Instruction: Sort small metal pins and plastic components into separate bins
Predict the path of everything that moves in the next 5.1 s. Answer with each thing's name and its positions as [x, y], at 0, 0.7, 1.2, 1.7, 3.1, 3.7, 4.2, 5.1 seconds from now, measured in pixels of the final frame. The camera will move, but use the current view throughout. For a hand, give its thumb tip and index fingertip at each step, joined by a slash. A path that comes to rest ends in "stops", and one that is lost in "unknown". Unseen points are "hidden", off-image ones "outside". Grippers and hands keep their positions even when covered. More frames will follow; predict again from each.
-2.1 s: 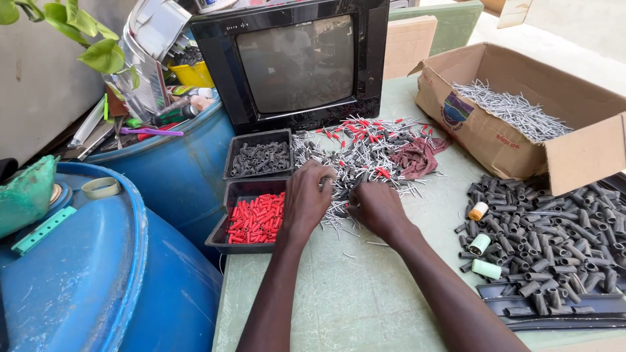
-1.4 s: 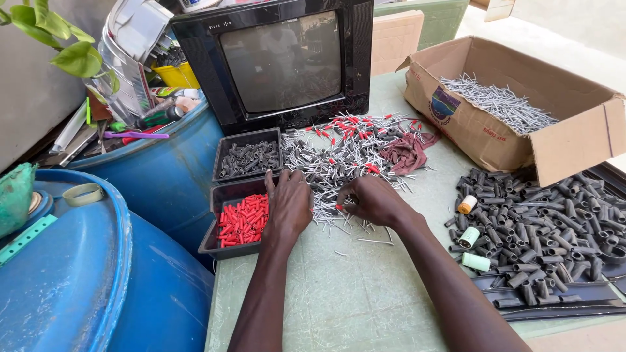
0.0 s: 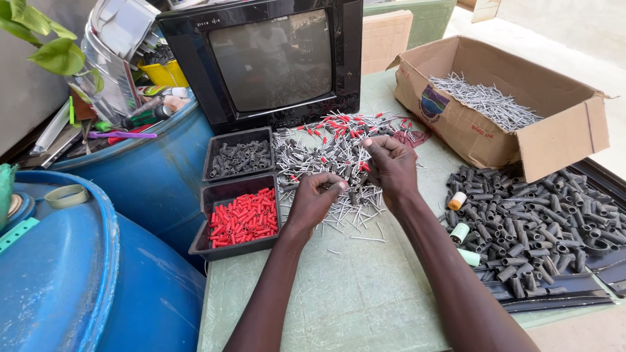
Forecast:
metal pin with red sleeve: [365, 166] [365, 166] [363, 166] [345, 164] [345, 162] [343, 159] [342, 159] [337, 166]
left hand: [344, 188]/[347, 186] [345, 171]/[336, 149] [334, 174]/[340, 161] [342, 174]/[342, 158] [344, 169]/[349, 174] [343, 169]/[351, 173] [339, 166]/[349, 174] [337, 160]/[338, 162]
right hand: [365, 140]/[362, 146] [364, 140]/[364, 160] [365, 175]/[368, 169] [351, 165]/[344, 171] [343, 160]/[343, 163] [344, 152]/[338, 159] [344, 158]/[336, 161] [335, 165]/[335, 169]

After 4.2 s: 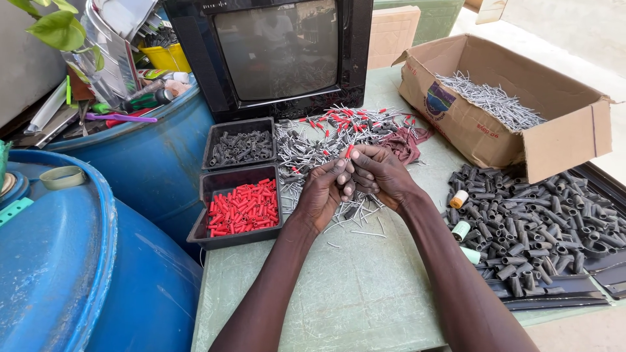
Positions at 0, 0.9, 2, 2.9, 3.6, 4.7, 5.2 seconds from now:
metal pin with red sleeve: hidden hidden [364, 161] [351, 160] [346, 156] hidden hidden
left hand: [344, 161]/[354, 169] [342, 154]/[343, 157] [321, 164]/[327, 147] [352, 164]/[355, 167] [344, 158]/[342, 159] [325, 162]/[332, 154] [327, 169]/[333, 157]
right hand: [350, 153]/[341, 156] [341, 159]/[340, 163] [371, 172]/[363, 164] [349, 149]/[345, 152] [345, 152]/[342, 157] [385, 127]/[384, 151] [366, 163]/[359, 163]

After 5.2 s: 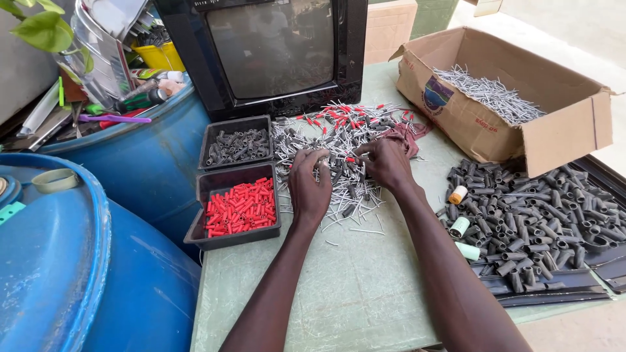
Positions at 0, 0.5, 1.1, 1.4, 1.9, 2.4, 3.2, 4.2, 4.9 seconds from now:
metal pin with red sleeve: [351, 159] [347, 149] [320, 153] [312, 153] [321, 151] hidden hidden hidden hidden
left hand: [324, 167]/[329, 154] [343, 159]/[346, 149] [322, 160]/[327, 164] [313, 156]/[319, 160] [321, 156]/[327, 159] [331, 155]/[332, 146] [333, 171]/[342, 154] [327, 169]/[342, 153] [345, 162]/[352, 166]
right hand: [363, 160]/[356, 160] [346, 142]/[344, 142] [356, 132]/[358, 142] [359, 160]/[354, 157] [347, 159]/[346, 153] [357, 129]/[347, 135] [356, 156]/[350, 148] [359, 161]/[358, 159] [345, 140]/[343, 146]

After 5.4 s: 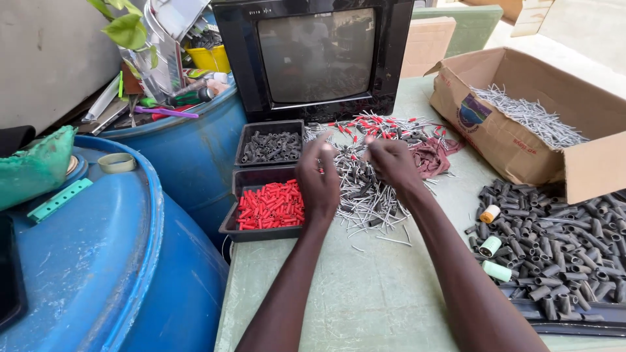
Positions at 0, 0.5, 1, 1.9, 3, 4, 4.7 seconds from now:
left hand: [326, 147]/[334, 134] [286, 145]/[299, 131] [303, 146]/[315, 135] [350, 188]/[346, 157] [355, 161]/[358, 162] [346, 175]/[355, 159] [357, 172]/[358, 154]
right hand: [365, 136]/[371, 162] [319, 169]/[320, 164] [363, 111]/[362, 117] [353, 159]/[358, 158] [353, 147]/[352, 141] [370, 136]/[362, 131] [374, 138]/[387, 150]

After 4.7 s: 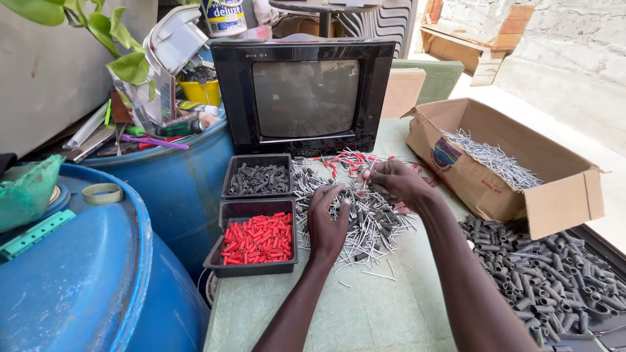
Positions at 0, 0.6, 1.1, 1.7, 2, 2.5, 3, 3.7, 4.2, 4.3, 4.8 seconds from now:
metal pin with red sleeve: [363, 174] [355, 191] [357, 192] [354, 187] [343, 188] [333, 191] [336, 193] hidden hidden hidden hidden
left hand: [345, 203]/[346, 186] [353, 202]/[355, 197] [357, 205]/[359, 201] [347, 197]/[352, 192] [338, 192]/[339, 184] [330, 189]/[334, 186] [331, 192]/[333, 191] [327, 187]/[335, 185] [361, 204]/[369, 210] [352, 199]/[362, 201] [350, 193]/[355, 180]
right hand: [360, 171]/[373, 183] [359, 179]/[347, 183] [361, 186]/[356, 181] [352, 186]/[350, 188] [346, 189]/[347, 202] [340, 201]/[340, 206] [344, 208]/[350, 218] [362, 200]/[364, 215] [389, 164]/[381, 167] [391, 169]/[387, 176] [401, 166]/[373, 175]

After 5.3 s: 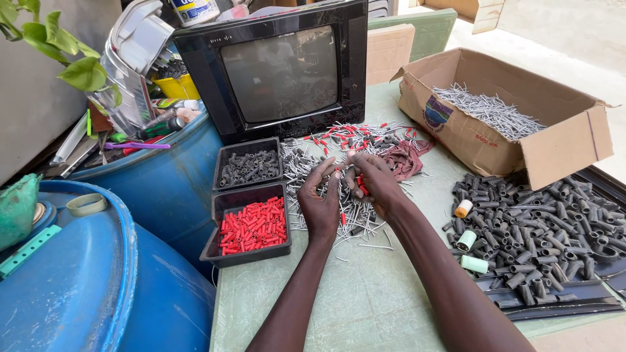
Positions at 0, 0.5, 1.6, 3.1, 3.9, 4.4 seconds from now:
left hand: [338, 174]/[336, 158] [335, 185]/[339, 168] [330, 173]/[336, 172] [339, 175]/[346, 181] [342, 182]/[345, 191] [345, 180]/[348, 181]
right hand: [350, 151]/[342, 163] [372, 139]/[372, 161] [358, 154]/[357, 160] [342, 162]/[342, 167] stops

